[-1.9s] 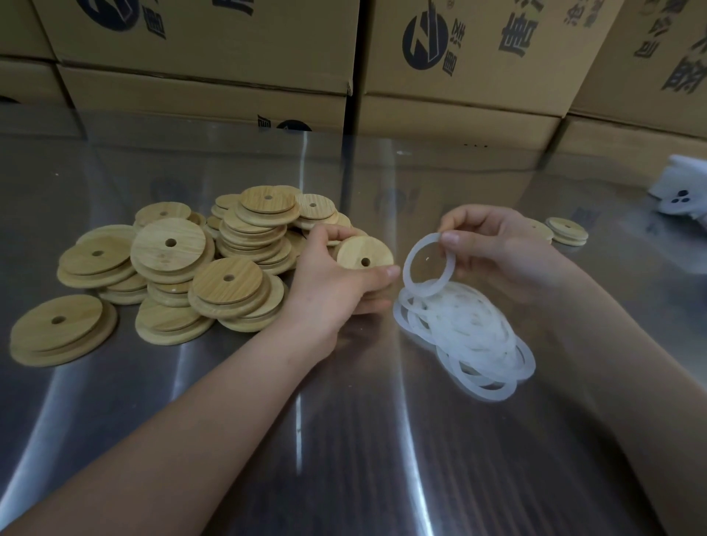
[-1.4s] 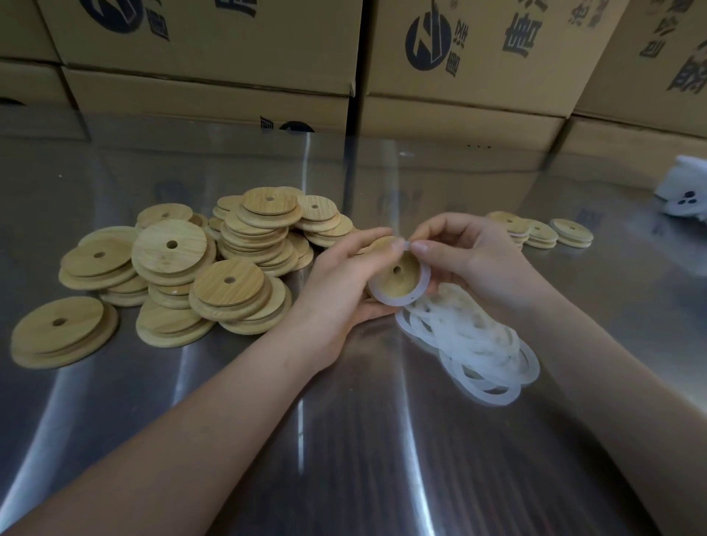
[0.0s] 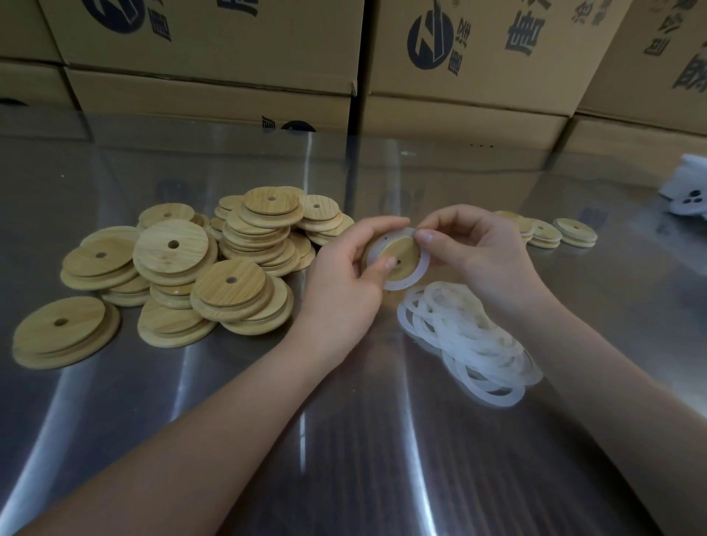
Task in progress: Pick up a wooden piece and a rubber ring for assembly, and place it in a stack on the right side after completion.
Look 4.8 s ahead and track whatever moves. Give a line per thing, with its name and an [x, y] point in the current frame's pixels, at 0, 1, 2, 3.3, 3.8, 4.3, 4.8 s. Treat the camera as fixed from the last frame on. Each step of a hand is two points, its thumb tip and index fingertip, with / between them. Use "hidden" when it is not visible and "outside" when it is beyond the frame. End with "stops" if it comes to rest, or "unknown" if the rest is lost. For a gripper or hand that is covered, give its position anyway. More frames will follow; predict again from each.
round wooden lid with hole: [393, 260] [387, 254] [384, 244] [377, 240] stops
translucent white rubber ring: [398, 260] [391, 257] [387, 244] [387, 250] [385, 244] [377, 249] [379, 254]
left hand: [390, 260]/[410, 220] [395, 248]/[393, 209] [383, 239]/[395, 215] [394, 254]/[389, 232] [379, 255]/[393, 224] [369, 256]/[379, 239] [374, 259]/[383, 242]
right hand: [414, 233]/[417, 234] [411, 236]/[413, 232] [413, 231]/[414, 218] [407, 242]/[404, 233] [408, 245]/[405, 238] [406, 248]/[404, 247] [411, 246]/[409, 247]

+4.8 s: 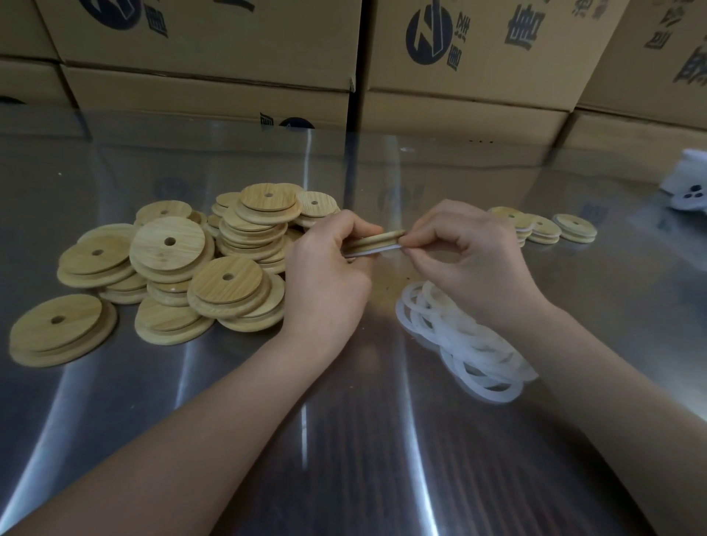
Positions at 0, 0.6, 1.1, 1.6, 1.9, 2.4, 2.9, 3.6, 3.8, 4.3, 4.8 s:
left hand: [372, 256]/[380, 238] [386, 252]/[394, 223] [367, 255]/[383, 238] [364, 262]/[386, 238] [355, 267]/[386, 237] [380, 254]/[388, 234] [392, 249]/[395, 215] [369, 258]/[395, 231] [366, 261]/[394, 230] [382, 254]/[393, 218] [391, 246]/[396, 212]
right hand: [409, 242]/[406, 243] [401, 241]/[406, 236] [402, 248]/[404, 251] [404, 254]/[409, 257] [405, 256]/[408, 259] [402, 245]/[408, 239] [405, 241]/[407, 243] [410, 252]/[416, 255] [412, 253]/[418, 256] [406, 246]/[413, 245] [405, 236]/[406, 229]

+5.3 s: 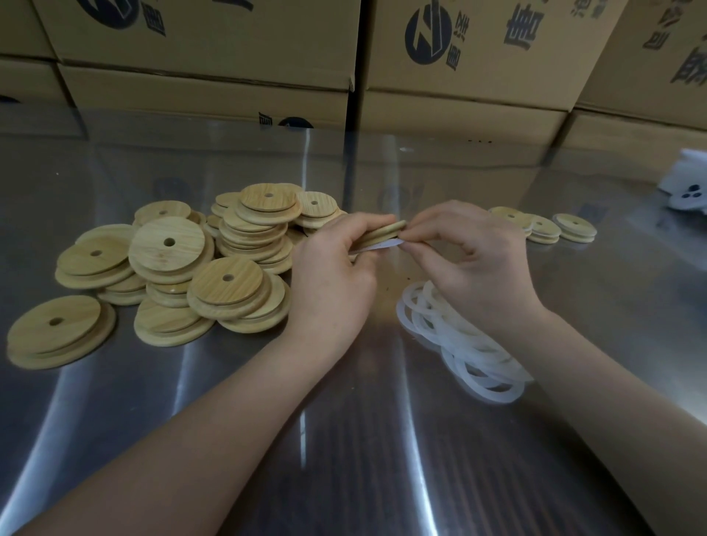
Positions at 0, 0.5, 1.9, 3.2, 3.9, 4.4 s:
round wooden lid with hole: [378, 234] [379, 237] [380, 239] [384, 251] stops
left hand: [374, 248]/[395, 213] [372, 253]/[396, 219] [394, 247]/[402, 222] [392, 245]/[396, 220] [388, 246]/[393, 207] [380, 233]/[380, 217]
right hand: [408, 236]/[409, 233] [410, 238]/[412, 238] [413, 233]/[411, 230] [413, 237]/[410, 245] [407, 244]/[409, 247] [404, 243]/[395, 228]

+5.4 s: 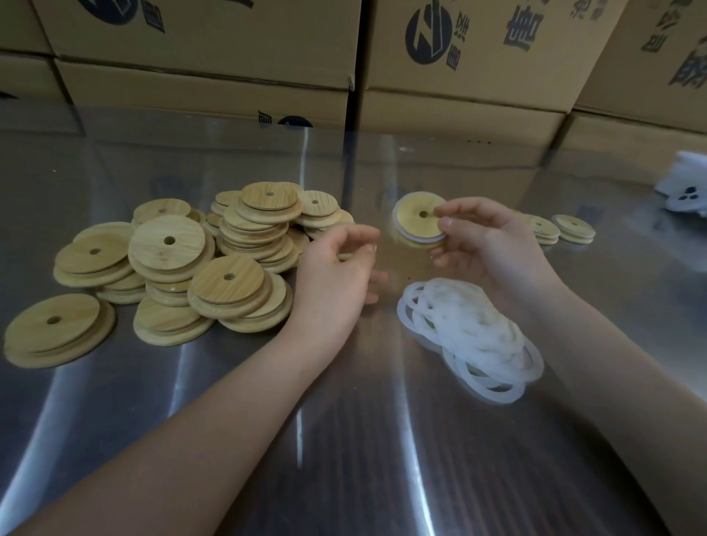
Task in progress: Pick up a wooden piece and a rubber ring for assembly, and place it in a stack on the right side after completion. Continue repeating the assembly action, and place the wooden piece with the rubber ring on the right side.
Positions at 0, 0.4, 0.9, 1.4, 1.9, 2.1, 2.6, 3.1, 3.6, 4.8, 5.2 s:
round wooden lid with hole: [421, 217] [497, 204] [519, 211] [525, 209] stops
translucent white rubber ring: [420, 220] [496, 207] [518, 214] [524, 211] stops
round wooden lid with hole: [268, 200] [268, 200] [268, 200] [268, 200] [268, 200] [270, 198] [274, 194] [288, 201] [322, 210] [350, 251] [344, 255]
translucent white rubber ring: hidden hidden hidden hidden hidden hidden hidden hidden [446, 292] [427, 281] [415, 277]
pale round wooden lid: [169, 244] [169, 244] [169, 244] [169, 244] [169, 244] [169, 244] [136, 272] [111, 354] stops
left hand: [367, 242]/[381, 228] [368, 259]/[395, 248] [369, 263]/[399, 254] [370, 266]/[401, 256] [335, 227]/[359, 213] [311, 211]/[322, 184] [301, 227]/[290, 187] [306, 216]/[303, 191] [335, 225]/[337, 189] [370, 195]/[372, 233] [337, 212]/[372, 231]
right hand: [439, 226]/[437, 213] [496, 219]/[506, 200] [524, 221]/[531, 209] [521, 238]/[547, 210] [489, 229]/[473, 219] [451, 241]/[441, 240] [448, 277]/[431, 285] [439, 281]/[435, 282] [436, 276]/[435, 277] [416, 261]/[415, 263] [415, 253]/[411, 255]

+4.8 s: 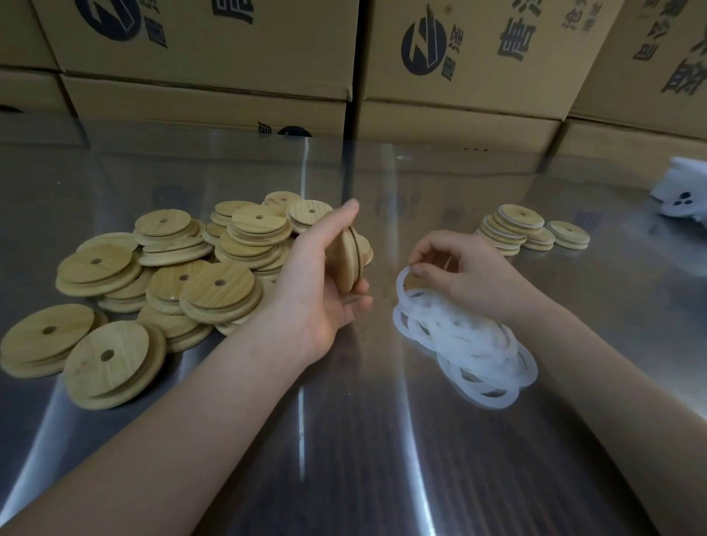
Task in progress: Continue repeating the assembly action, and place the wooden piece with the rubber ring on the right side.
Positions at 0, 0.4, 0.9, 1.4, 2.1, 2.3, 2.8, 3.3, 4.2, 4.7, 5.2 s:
round wooden lid with hole: [345, 260] [339, 263] [350, 266] [358, 265] [383, 267] [387, 268] [385, 268] [381, 261] [382, 253] [386, 261] [385, 260]
translucent white rubber ring: [422, 287] [410, 284] [411, 263] [402, 269] [394, 276] [392, 276] [393, 272] [393, 263] stops
left hand: [363, 205]/[367, 242] [333, 221]/[366, 240] [340, 218]/[363, 234] [365, 235]/[375, 236] [405, 279]/[388, 224] [392, 280]/[392, 223] [393, 267]/[399, 217] [389, 245]/[386, 233] [374, 250]/[364, 253] [395, 253]/[403, 223] [384, 254]/[399, 227]
right hand: [411, 268]/[409, 270] [410, 261]/[405, 262] [422, 243]/[418, 242] [406, 245]/[411, 243] [396, 252]/[399, 249] [396, 251]/[400, 247] [402, 244]/[406, 241] [408, 240]/[413, 236] stops

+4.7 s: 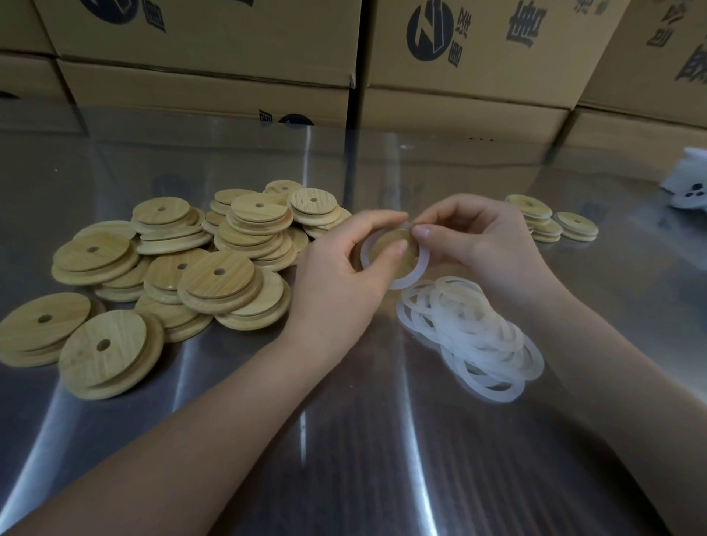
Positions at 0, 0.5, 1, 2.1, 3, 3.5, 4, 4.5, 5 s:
round wooden lid with hole: [390, 251] [389, 250] [387, 252] [373, 236] [374, 239] [377, 236] [376, 233] [381, 231] [374, 240]
translucent white rubber ring: [394, 255] [392, 252] [387, 249] [375, 243] [378, 248] [386, 242] [380, 231] [386, 243] [381, 248]
left hand: [399, 242]/[408, 211] [388, 244]/[403, 215] [380, 243]/[385, 208] [386, 247]/[399, 213] [390, 235]/[388, 187] [384, 233]/[399, 202] [388, 241]/[398, 205] [388, 245]/[378, 216] [385, 251]/[396, 227]
right hand: [414, 231]/[415, 228] [414, 229]/[414, 227] [412, 234]/[404, 224] [402, 240]/[401, 236] [399, 237]/[402, 228] [412, 227]/[411, 222] [407, 238]/[410, 231] [406, 234]/[409, 226] [403, 244]/[401, 240]

